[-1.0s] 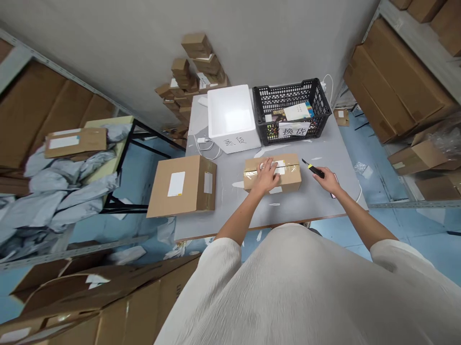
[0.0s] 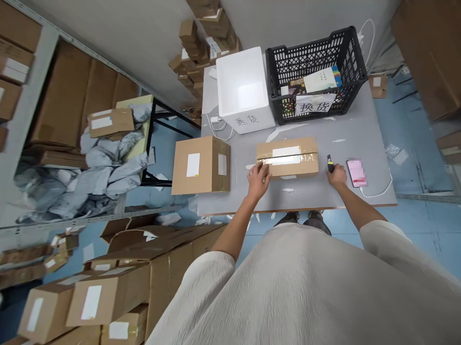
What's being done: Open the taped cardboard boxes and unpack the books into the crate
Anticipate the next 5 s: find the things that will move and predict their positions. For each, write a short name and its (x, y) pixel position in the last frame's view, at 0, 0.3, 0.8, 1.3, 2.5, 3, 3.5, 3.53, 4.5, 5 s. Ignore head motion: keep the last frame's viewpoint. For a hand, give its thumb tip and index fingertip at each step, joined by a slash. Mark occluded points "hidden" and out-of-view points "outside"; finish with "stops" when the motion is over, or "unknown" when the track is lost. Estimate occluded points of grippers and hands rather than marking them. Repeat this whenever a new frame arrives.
black and yellow utility knife: (331, 166) (330, 165) (331, 171) (332, 177) stops
left hand: (269, 175)/(269, 166) (268, 174)/(268, 166) (270, 171)/(259, 157) (270, 172)/(262, 159) (268, 190)/(277, 174) (266, 186)/(260, 163) (271, 184)/(269, 153) (270, 185)/(269, 153) (270, 187)/(266, 153) (270, 188)/(266, 154)
right hand: (328, 172)/(334, 167) (326, 167)/(331, 163) (313, 164)/(316, 150) (310, 140)/(312, 129) (295, 154)/(307, 132) (299, 153)/(310, 132) (302, 150)/(312, 131) (304, 149)/(314, 130) (300, 149)/(300, 148) (295, 150)/(295, 148)

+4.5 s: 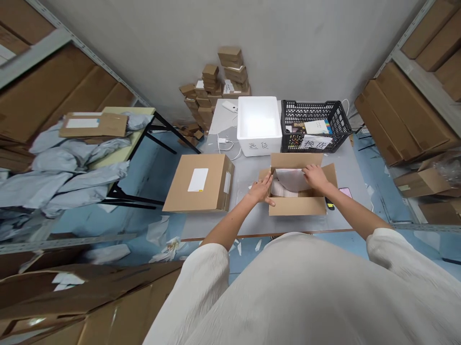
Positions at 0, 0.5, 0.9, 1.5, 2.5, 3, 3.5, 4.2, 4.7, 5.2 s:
small taped cardboard box: (297, 186) (298, 186) (295, 186) (292, 187) (284, 182) (283, 181) (286, 182) (293, 181) (278, 167) (265, 164)
white and pink book: hidden hidden hidden (316, 151) (335, 184) (325, 190) (328, 194) stops
translucent white wrapping sheet: (290, 181) (286, 183) (285, 183) (307, 149) (336, 177) (325, 185) stops
left hand: (277, 207)/(275, 175) (277, 208)/(275, 176) (273, 208)/(271, 178) (277, 203)/(274, 182) (298, 198)/(290, 186) (295, 198)/(288, 187) (278, 190)/(272, 179) (276, 188)/(275, 182) (264, 179)/(260, 169) (259, 173)/(257, 166)
right hand: (306, 174)/(304, 173) (300, 175)/(299, 173) (300, 178)/(297, 178) (333, 154)/(330, 151) (345, 179)/(346, 181) (334, 192)/(334, 192) (326, 185)/(321, 176) (319, 177)/(314, 180) (302, 165)/(297, 168) (287, 166)/(285, 167)

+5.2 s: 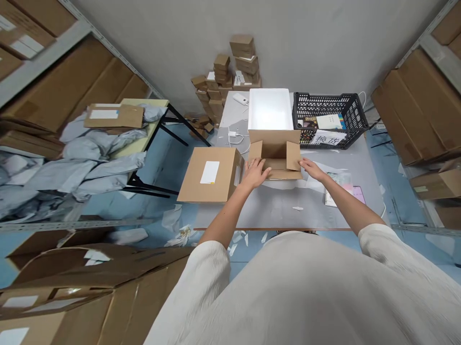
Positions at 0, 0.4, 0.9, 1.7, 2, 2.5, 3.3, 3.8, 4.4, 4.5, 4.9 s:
white and pink book: (338, 193) (338, 193) (338, 193) (335, 190) (336, 189) (334, 189) (308, 195) stops
translucent white wrapping sheet: (328, 182) (328, 182) (327, 179) (324, 180) (325, 179) (329, 178) (327, 177) (326, 179) (327, 179) (327, 178) (325, 172)
left hand: (270, 168)/(268, 161) (300, 170)/(301, 163) (321, 193)/(323, 188) (316, 197)/(317, 191) (321, 194)/(321, 191) (324, 196)/(321, 193) (303, 199)/(298, 198) (299, 203)/(299, 199) (311, 198)/(314, 195) (313, 198)/(315, 195) (321, 181)/(323, 176)
right hand: (298, 161)/(295, 162) (323, 169)/(319, 170) (332, 193)/(333, 189) (321, 191)/(327, 184) (330, 191)/(330, 187) (346, 194)/(340, 193) (337, 189)/(331, 188) (326, 190)/(325, 187) (327, 190)/(325, 189) (328, 188)/(326, 188) (335, 174)/(330, 173)

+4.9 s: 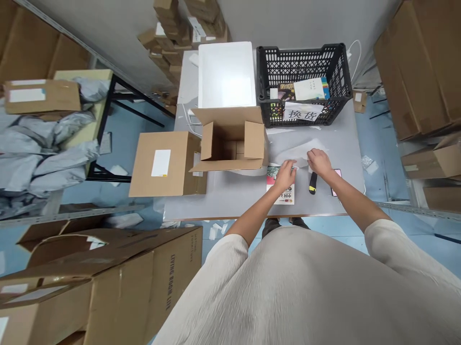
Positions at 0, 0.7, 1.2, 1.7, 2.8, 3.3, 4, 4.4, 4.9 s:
white and pink book: (281, 185) (281, 185) (281, 185) (281, 185) (282, 186) (282, 185) (286, 185) (286, 182) (290, 179)
translucent white wrapping sheet: (300, 156) (291, 137) (246, 114) (236, 141) (233, 149) stops
left hand: (293, 168)/(297, 161) (287, 147)/(294, 142) (244, 139)/(249, 128) (227, 152)/(234, 145) (280, 179)/(286, 176) (281, 196)/(284, 188) (287, 199)/(289, 184) (285, 200)/(289, 190) (286, 201)/(291, 188)
right hand: (310, 160)/(307, 157) (298, 148)/(297, 133) (251, 129)/(250, 127) (244, 144)/(241, 143) (296, 165)/(291, 162) (292, 181)/(287, 171) (301, 186)/(300, 176) (298, 188)/(293, 180) (299, 190)/(297, 179)

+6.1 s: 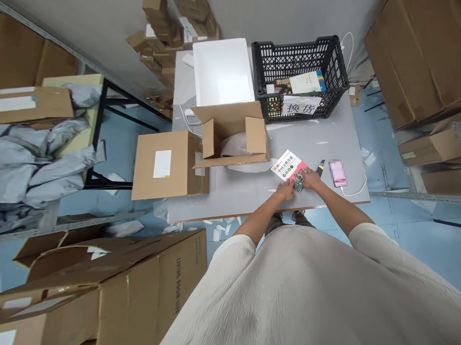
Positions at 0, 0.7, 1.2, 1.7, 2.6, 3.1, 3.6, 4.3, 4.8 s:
white and pink book: (291, 171) (290, 170) (290, 171) (290, 171) (290, 171) (293, 167) (295, 165) (304, 164) (298, 165)
left hand: (293, 194)/(294, 180) (285, 188)/(285, 176) (286, 193)/(285, 181) (286, 195)/(285, 180) (286, 195)/(286, 181) (299, 180)/(297, 176) (291, 176)/(295, 171) (290, 176)/(291, 170) (305, 165)/(305, 167)
right hand: (303, 182)/(301, 172) (300, 181)/(300, 175) (300, 179)/(300, 174) (300, 177)/(300, 177) (299, 175)/(298, 175) (301, 172)/(302, 170) (306, 169)/(306, 168) (312, 174)/(318, 173) (305, 171)/(306, 171)

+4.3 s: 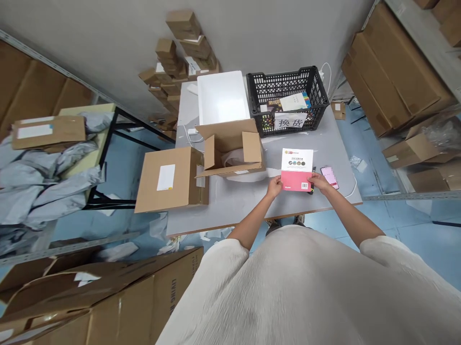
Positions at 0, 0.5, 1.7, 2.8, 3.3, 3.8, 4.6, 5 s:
white and pink book: (297, 171) (292, 172) (294, 166) (296, 124) (289, 104) stops
left hand: (285, 182)/(286, 177) (298, 171)/(298, 172) (281, 165)/(283, 167) (287, 139)/(285, 138) (285, 123)/(282, 118) (283, 130)/(282, 126) (229, 154)/(231, 148) (215, 177)/(209, 162)
right hand: (305, 179)/(310, 178) (298, 176)/(299, 176) (305, 173)/(308, 173) (308, 133)/(312, 133) (309, 117)/(311, 115) (301, 128)/(302, 127) (263, 147)/(265, 148) (255, 172)/(256, 158)

